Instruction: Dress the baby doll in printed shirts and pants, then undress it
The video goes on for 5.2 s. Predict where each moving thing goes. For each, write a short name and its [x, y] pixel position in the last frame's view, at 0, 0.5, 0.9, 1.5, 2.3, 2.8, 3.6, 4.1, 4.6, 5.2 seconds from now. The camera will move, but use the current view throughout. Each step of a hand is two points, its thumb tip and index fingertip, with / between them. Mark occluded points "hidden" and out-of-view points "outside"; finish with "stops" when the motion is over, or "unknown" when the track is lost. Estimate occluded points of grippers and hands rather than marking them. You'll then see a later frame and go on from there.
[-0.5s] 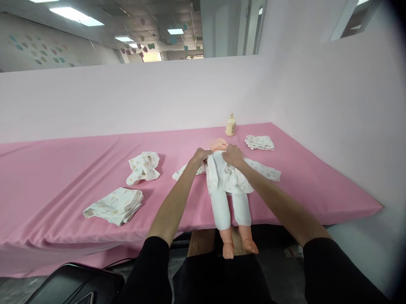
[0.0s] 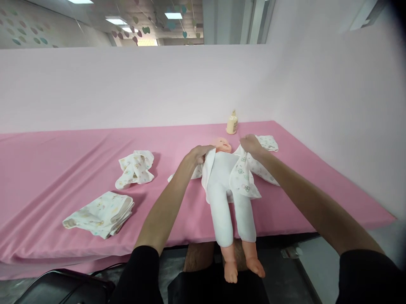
left hand: [217, 149]/[213, 150] [224, 157]/[218, 159] [211, 158]/[211, 159] [212, 155]/[212, 156] [208, 150]/[208, 147] [212, 154]/[212, 152] [207, 157]/[207, 160] [212, 155]/[214, 158] [214, 157]/[215, 159] [213, 154]/[210, 160]

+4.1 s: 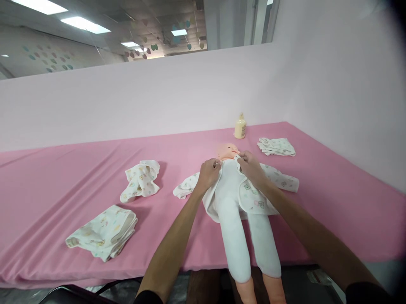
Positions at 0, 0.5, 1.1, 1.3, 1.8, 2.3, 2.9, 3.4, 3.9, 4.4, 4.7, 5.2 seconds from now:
right hand: [237, 160]/[238, 159] [237, 159]/[238, 159] [237, 159]/[238, 159] [237, 159]/[238, 159] [236, 163]/[235, 162] [232, 165]/[230, 167] [230, 168]/[224, 169] [231, 170]/[223, 163] [231, 173]/[222, 166] [230, 173]/[221, 171] [230, 167]/[229, 163] [234, 162]/[235, 164]

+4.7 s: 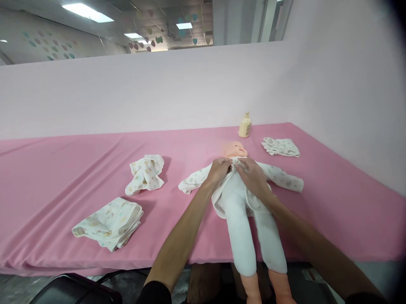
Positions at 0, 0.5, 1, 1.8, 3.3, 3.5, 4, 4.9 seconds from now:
left hand: [232, 163]/[233, 166] [233, 162]/[230, 162] [224, 159]/[226, 156] [229, 158]/[231, 162] [233, 159]/[237, 164] stops
right hand: [237, 165]/[236, 160] [240, 160]/[241, 162] [247, 160]/[247, 163] [245, 160]/[244, 163] [242, 162]/[241, 166] [241, 162]/[241, 167] [240, 164]/[235, 168] [239, 160]/[234, 158]

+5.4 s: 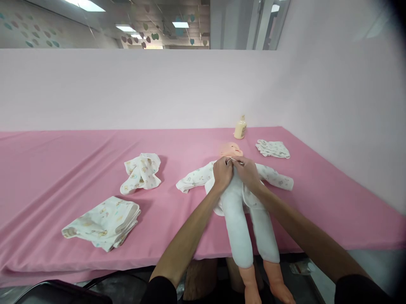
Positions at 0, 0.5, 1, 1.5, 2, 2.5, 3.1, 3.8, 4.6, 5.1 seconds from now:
right hand: [234, 161]/[228, 158] [237, 166]/[227, 163] [239, 161]/[234, 158] [239, 159]/[235, 156] [237, 160]/[231, 158] [242, 157]/[238, 155] [243, 158]/[239, 156] [243, 157]/[239, 154] [238, 156]/[235, 159] [237, 156]/[240, 160]

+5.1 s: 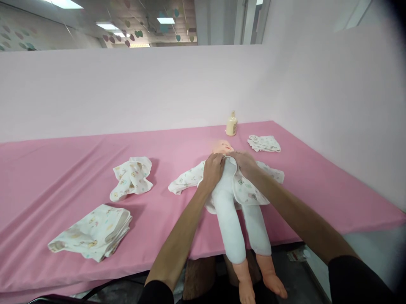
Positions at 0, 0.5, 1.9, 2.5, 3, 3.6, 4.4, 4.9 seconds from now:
left hand: [222, 159]/[225, 163] [224, 159]/[225, 162] [218, 158]/[219, 159] [216, 158]/[216, 160] [213, 155]/[215, 157] [210, 153]/[213, 156] [214, 150]/[215, 157] [219, 156]/[220, 158]
right hand: [226, 154]/[230, 158] [226, 156]/[233, 159] [225, 159]/[228, 163] [224, 164]/[228, 163] unknown

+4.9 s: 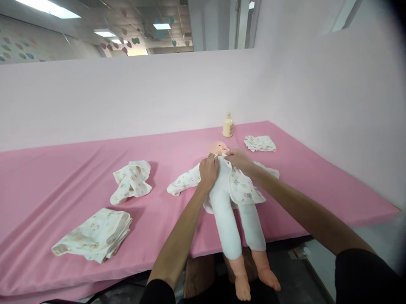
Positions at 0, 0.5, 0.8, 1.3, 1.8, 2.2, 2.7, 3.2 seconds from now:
right hand: [225, 159]/[228, 163] [222, 157]/[222, 163] [222, 158]/[219, 163] [221, 160]/[214, 162] [221, 160]/[216, 157] [222, 156]/[220, 157] [220, 158]/[222, 159] [224, 157]/[225, 160]

